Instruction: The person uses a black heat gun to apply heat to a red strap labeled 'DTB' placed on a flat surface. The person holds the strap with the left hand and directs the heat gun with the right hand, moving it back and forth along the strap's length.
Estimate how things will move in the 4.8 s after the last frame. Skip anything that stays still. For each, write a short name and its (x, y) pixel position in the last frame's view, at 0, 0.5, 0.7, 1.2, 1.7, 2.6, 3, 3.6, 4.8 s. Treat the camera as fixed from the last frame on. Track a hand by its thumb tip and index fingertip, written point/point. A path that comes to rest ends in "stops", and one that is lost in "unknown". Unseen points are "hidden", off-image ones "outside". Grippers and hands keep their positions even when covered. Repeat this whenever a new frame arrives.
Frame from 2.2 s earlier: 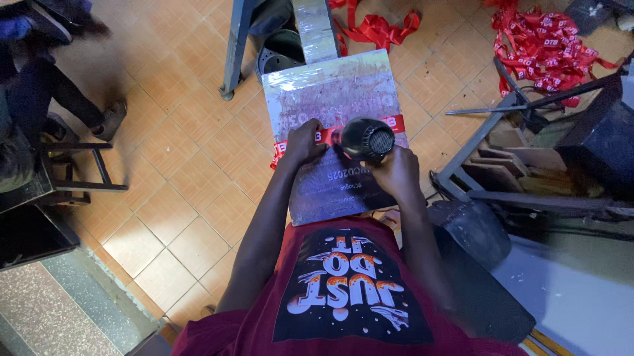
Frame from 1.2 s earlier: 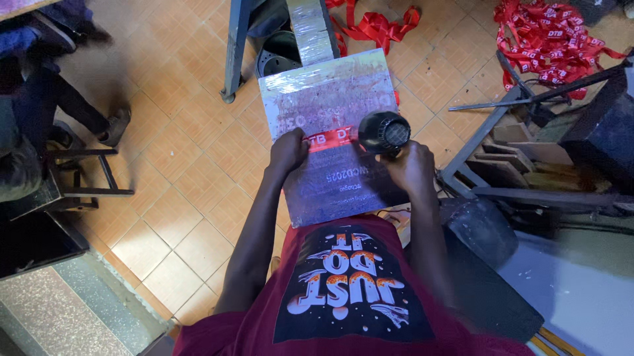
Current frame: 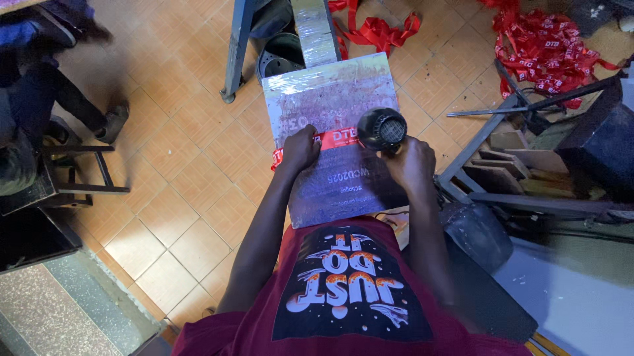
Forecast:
black heat gun: (381, 130) (377, 134) (386, 135) (374, 130) (389, 133) (384, 130) (369, 136) (371, 140) (360, 135)
left hand: (319, 142)/(315, 134) (319, 143)/(315, 136) (319, 143)/(314, 136) (320, 145)/(315, 135) (321, 145)/(315, 136) (334, 140)/(331, 135) (315, 144)/(310, 143) stops
right hand: (383, 154)/(395, 152) (377, 156)/(392, 155) (385, 157)/(398, 158) (370, 154)/(389, 152) (387, 157)/(402, 155) (384, 151)/(396, 152) (368, 158)/(383, 156) (372, 162)/(385, 163) (364, 157)/(375, 153)

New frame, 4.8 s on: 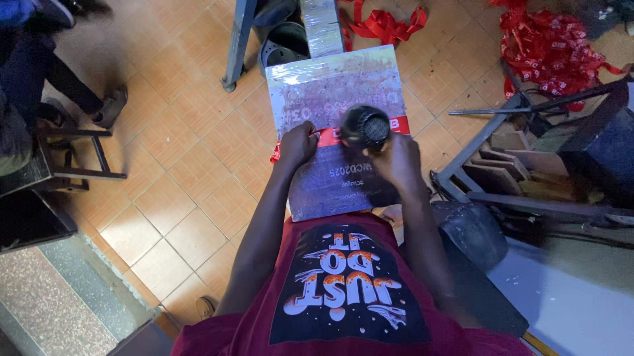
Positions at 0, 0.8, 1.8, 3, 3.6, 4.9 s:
black heat gun: (365, 129) (395, 125) (407, 123) (391, 124) (366, 121) (383, 125)
red DTB strap: (330, 136) (343, 134) (338, 133) (337, 133) (331, 135) (339, 135)
left hand: (317, 136)/(312, 134) (338, 133)/(333, 126) (318, 131)/(314, 128) (319, 127)/(314, 128) (322, 134)/(315, 129) (329, 134)/(327, 128)
right hand: (368, 151)/(379, 148) (384, 151)/(405, 150) (396, 150)/(414, 151) (394, 148)/(405, 145) (369, 144)/(381, 139) (385, 149)/(399, 147)

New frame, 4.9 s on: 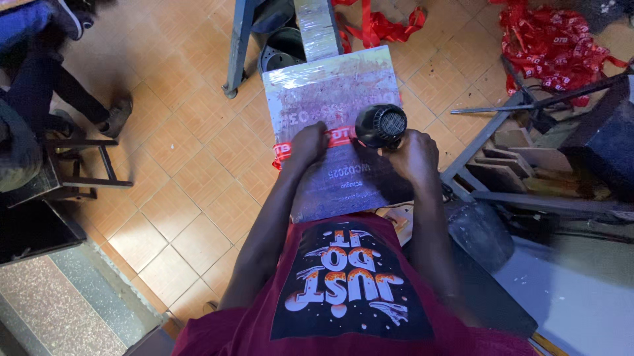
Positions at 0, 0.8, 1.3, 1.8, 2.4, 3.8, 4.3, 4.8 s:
black heat gun: (379, 127) (384, 120) (367, 120) (361, 126) (379, 130) (383, 126) (361, 125) (373, 128)
left hand: (328, 136)/(325, 131) (311, 133)/(307, 133) (314, 137)/(308, 134) (314, 136)/(308, 135) (313, 136)/(308, 135) (336, 133)/(330, 130) (314, 136)/(305, 134) (315, 135)/(306, 132)
right hand: (382, 150)/(395, 148) (386, 146)/(400, 142) (369, 142)/(384, 138) (365, 148)/(378, 144) (382, 152)/(394, 147) (386, 149)/(397, 148) (364, 147)/(376, 144) (376, 152)/(390, 148)

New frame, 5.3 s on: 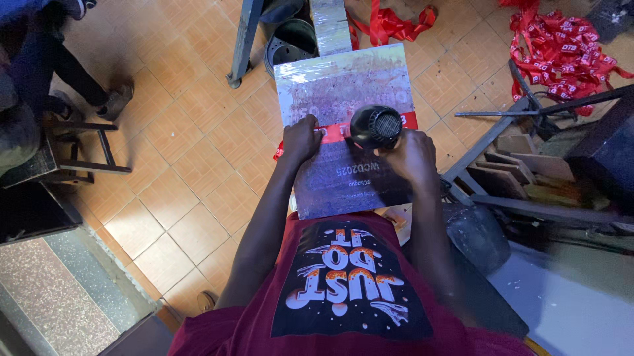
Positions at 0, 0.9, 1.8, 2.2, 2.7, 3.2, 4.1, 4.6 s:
black heat gun: (374, 128) (383, 128) (400, 122) (381, 124) (401, 123) (377, 129) (375, 124) (387, 120)
left hand: (323, 132)/(316, 127) (323, 131)/(316, 127) (331, 133)/(329, 128) (321, 134)/(316, 128) stops
right hand: (378, 148)/(392, 144) (382, 152)/(398, 148) (399, 146)/(413, 146) (382, 147)/(394, 143) (403, 148)/(412, 147) (379, 151)/(394, 147) (374, 148)/(391, 143) (386, 143)/(400, 141)

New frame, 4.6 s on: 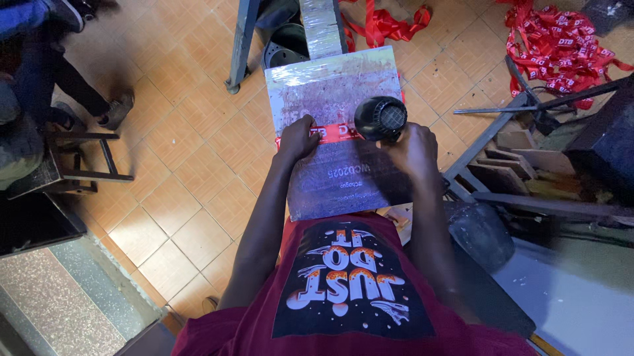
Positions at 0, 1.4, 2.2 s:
right hand: (379, 141)/(394, 139) (378, 147)/(391, 144) (394, 146)/(397, 147)

